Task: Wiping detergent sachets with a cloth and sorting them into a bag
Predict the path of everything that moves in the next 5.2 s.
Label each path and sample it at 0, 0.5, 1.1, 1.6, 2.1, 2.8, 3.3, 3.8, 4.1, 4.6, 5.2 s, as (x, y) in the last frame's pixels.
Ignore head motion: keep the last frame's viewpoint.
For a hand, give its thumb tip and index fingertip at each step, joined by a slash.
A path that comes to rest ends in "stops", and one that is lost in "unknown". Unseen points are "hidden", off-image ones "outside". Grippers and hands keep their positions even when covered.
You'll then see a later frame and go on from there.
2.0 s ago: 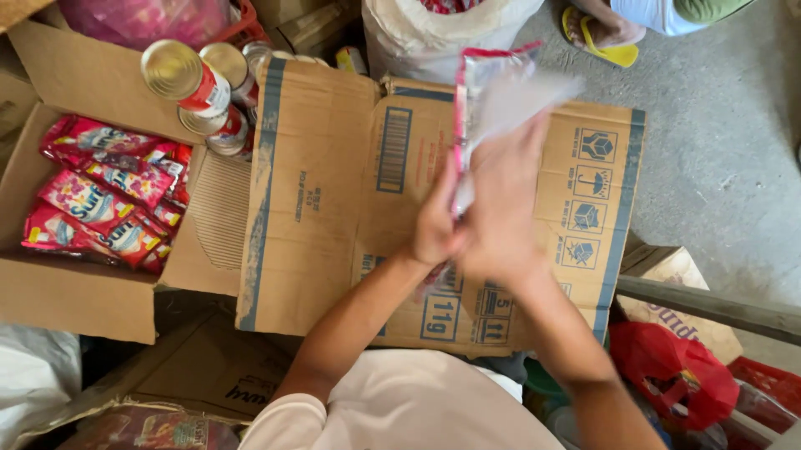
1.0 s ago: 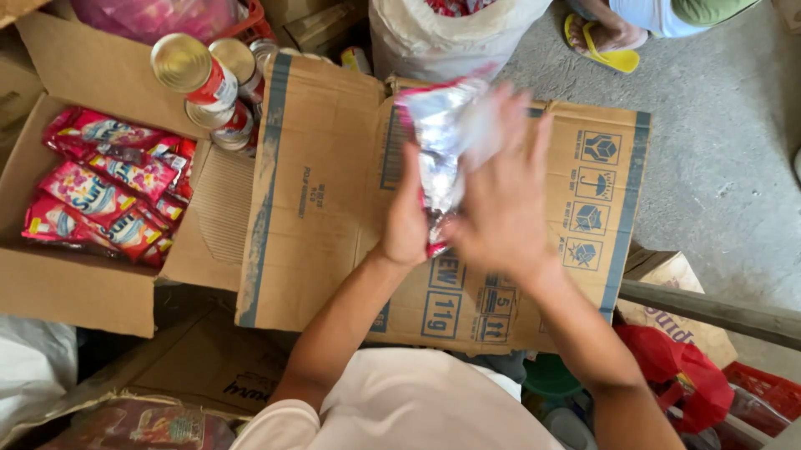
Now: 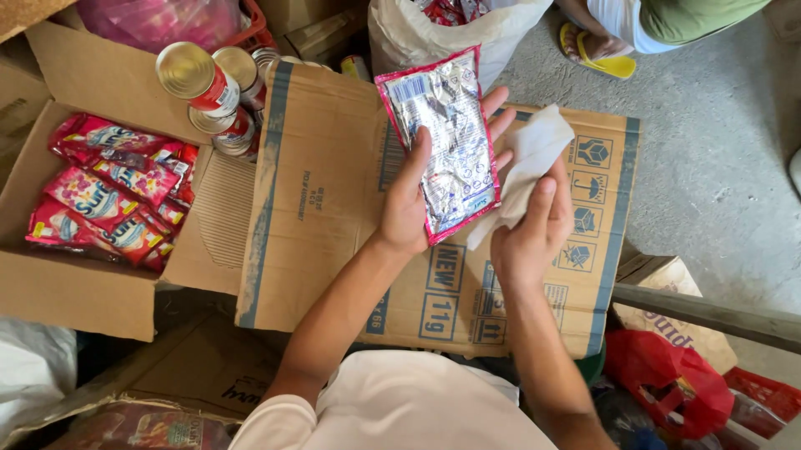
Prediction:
white wiping cloth: (531, 156) (515, 218) (444, 280) (475, 122) (418, 203) (431, 183) (470, 138) (500, 137) (480, 163) (472, 146) (478, 142)
strip of pink and silver Surf sachets: (441, 144) (487, 110) (426, 196) (430, 217) (445, 224) (464, 194) (437, 218) (384, 216) (177, 262) (136, 244) outside
left hand: (426, 133)/(472, 81) (445, 50)/(535, 3) (376, 140)/(450, 133) (410, 163)/(461, 158) (399, 176)/(462, 172) (397, 163)/(457, 157) (371, 164)/(480, 149) (291, 208)/(392, 168) (68, 348)/(86, 206) (131, 268)/(108, 260) outside
right hand: (548, 182)/(543, 143) (551, 178)/(518, 148) (434, 271)/(440, 262) (483, 194)/(482, 147) (428, 267)/(422, 196) (420, 261)/(451, 168) (452, 204)/(494, 122) (537, 113)/(514, 157) (507, 141)/(491, 154) (497, 114)/(490, 145) (500, 112)/(493, 138)

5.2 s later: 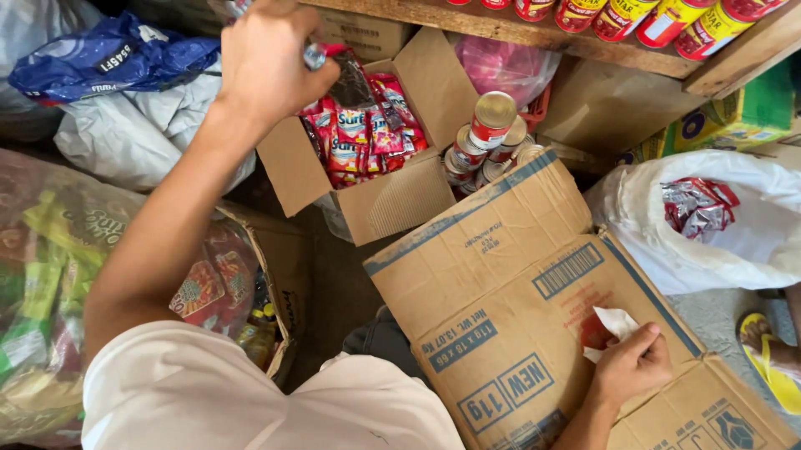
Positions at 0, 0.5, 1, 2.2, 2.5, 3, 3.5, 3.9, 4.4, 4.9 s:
white wiping cloth: (613, 328) (613, 324) (595, 315) (553, 349) (549, 346) (569, 341) (650, 376) (628, 401) (762, 303) (720, 241)
strip of pink and silver Surf sachets: (328, 69) (313, 95) (341, 96) hidden hidden hidden (334, 98) stops
pink Surf detergent sachet: hidden hidden hidden hidden hidden (647, 261) (603, 289) (554, 345) (585, 305) (658, 240)
left hand: (321, 60)/(314, 41) (324, 55)/(312, 37) (356, 123)/(346, 115) (612, 273)/(635, 245) (604, 280)/(611, 255) (664, 259)/(660, 253) (646, 271)/(678, 275) (555, 296)/(603, 313) (561, 236)/(620, 281) (624, 200)/(660, 211)
right hand: (655, 327)/(627, 337) (653, 326)/(624, 334) (631, 321)/(611, 319) (573, 357)/(563, 353) (570, 354)/(557, 358) (589, 347)/(574, 348) (644, 381)/(651, 380) (617, 414)/(631, 415) (740, 322)/(762, 324) (645, 234)/(687, 213)

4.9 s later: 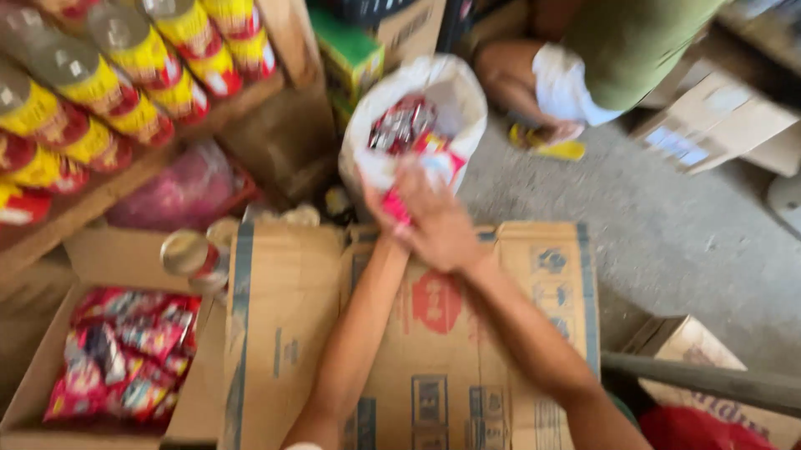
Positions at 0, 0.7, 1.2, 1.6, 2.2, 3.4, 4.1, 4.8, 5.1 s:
white wiping cloth: (434, 169) (418, 183) (396, 182) (384, 178) (368, 192) (426, 180) (342, 205) (385, 163) (365, 187)
pink Surf detergent sachet: (419, 184) (423, 192) (402, 190) (389, 191) (374, 190) (396, 196) (376, 173) (405, 192) (373, 188)
left hand: (367, 187)/(396, 164) (350, 175)/(416, 144) (330, 180)/(374, 137) (325, 180)/(376, 149) (315, 177)/(359, 150) (325, 171)/(377, 143) (343, 148)/(376, 121) (391, 174)/(413, 158) (345, 157)/(363, 142)
right hand: (391, 225)/(397, 173) (411, 260)/(410, 197) (377, 270)/(386, 191) (379, 251)/(383, 188) (369, 253)/(368, 203) (427, 214)/(424, 201) (352, 267)/(356, 204) (383, 230)/(394, 169) (374, 250)/(376, 199)

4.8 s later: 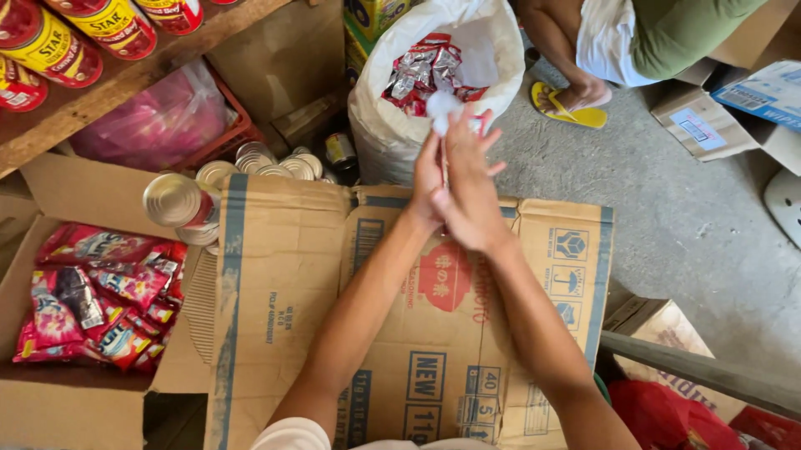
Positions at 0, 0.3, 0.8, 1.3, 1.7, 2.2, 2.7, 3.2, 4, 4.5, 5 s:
white wiping cloth: (443, 109) (414, 135) (459, 147) (473, 202) (516, 110) (436, 109) (472, 157) (476, 143) (460, 155) (450, 167) (424, 190)
pink Surf detergent sachet: (448, 144) (414, 135) (432, 132) (454, 134) (454, 132) (449, 119) (373, 83) (136, 273) (14, 313) hidden hidden
left hand: (436, 120)/(464, 104) (387, 93)/(408, 77) (416, 107)/(414, 71) (402, 117)/(440, 104) (394, 103)/(441, 88) (414, 110)/(447, 104) (328, 43)/(365, 29) (103, 263)/(133, 237) outside (105, 238)/(102, 228) (463, 75)/(455, 75)
right hand: (432, 190)/(448, 117) (418, 212)/(421, 150) (447, 166)/(443, 145) (494, 148)/(491, 155) (511, 153)/(505, 131) (416, 178)/(432, 117) (482, 147)/(483, 138) (493, 134)/(487, 132) (475, 144)/(474, 138) (457, 151)/(450, 144) (428, 200)/(430, 190)

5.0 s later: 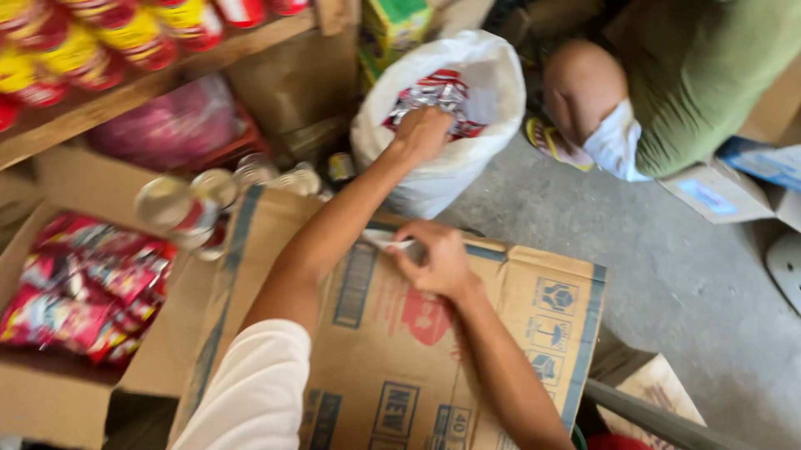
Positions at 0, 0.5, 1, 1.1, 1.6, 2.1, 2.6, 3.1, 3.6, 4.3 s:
white wiping cloth: (390, 241) (430, 226) (443, 216) (440, 217) (486, 210) (389, 264) (370, 202) (337, 223) (368, 188) (348, 197)
pink Surf detergent sachet: hidden hidden hidden (448, 110) (477, 136) (375, 172) (391, 180) (389, 180) (400, 178) (404, 188)
left hand: (447, 135)/(441, 134) (440, 135)/(443, 120) (447, 138)/(444, 141) (451, 126)/(453, 129) (476, 84)/(481, 83) (319, 154)/(369, 140) (326, 174)/(383, 171) (311, 191)/(409, 177) (330, 180)/(396, 168) (336, 188)/(391, 172)
right hand: (392, 251)/(396, 242) (424, 227)/(430, 231) (444, 212)/(452, 223) (445, 210)/(444, 227) (476, 207)/(500, 182) (379, 254)/(381, 238) (344, 251)/(355, 203) (337, 307)/(338, 231) (351, 255)/(378, 180) (345, 297)/(358, 205)

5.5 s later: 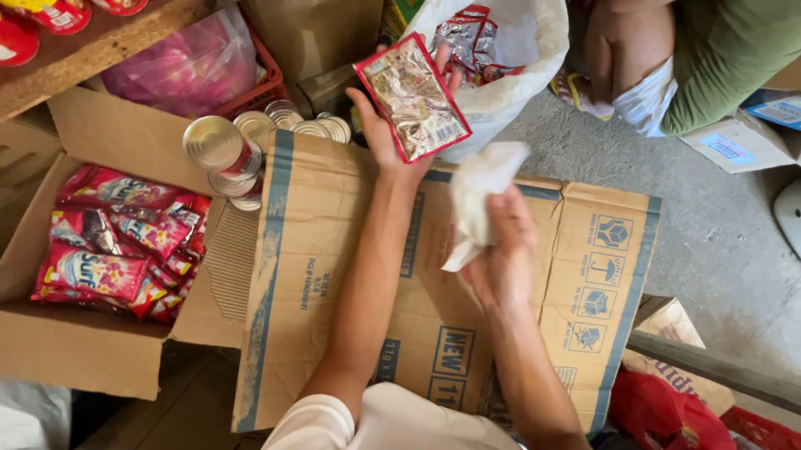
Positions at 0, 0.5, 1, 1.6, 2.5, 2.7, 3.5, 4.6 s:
white wiping cloth: (479, 198) (440, 84) (443, 91) (468, 62) (421, 134) (468, 51) (460, 197) (509, 74)
pink Surf detergent sachet: (412, 98) (462, 89) (463, 117) (450, 140) (438, 116) (444, 118) (444, 109) (450, 82)
left hand: (345, 87)/(381, 43) (431, 91)/(466, 58) (446, 90)/(484, 46) (446, 90)/(478, 69) (405, 73)/(435, 28) (439, 103)/(433, 73) (407, 76)/(462, 48) (426, 58)/(465, 48)
right hand: (492, 200)/(488, 172) (395, 205)/(412, 124) (412, 168)/(449, 93) (448, 135)/(477, 70) (392, 212)/(422, 143) (429, 122)/(470, 59) (485, 152)/(470, 129) (530, 66)/(507, 61)

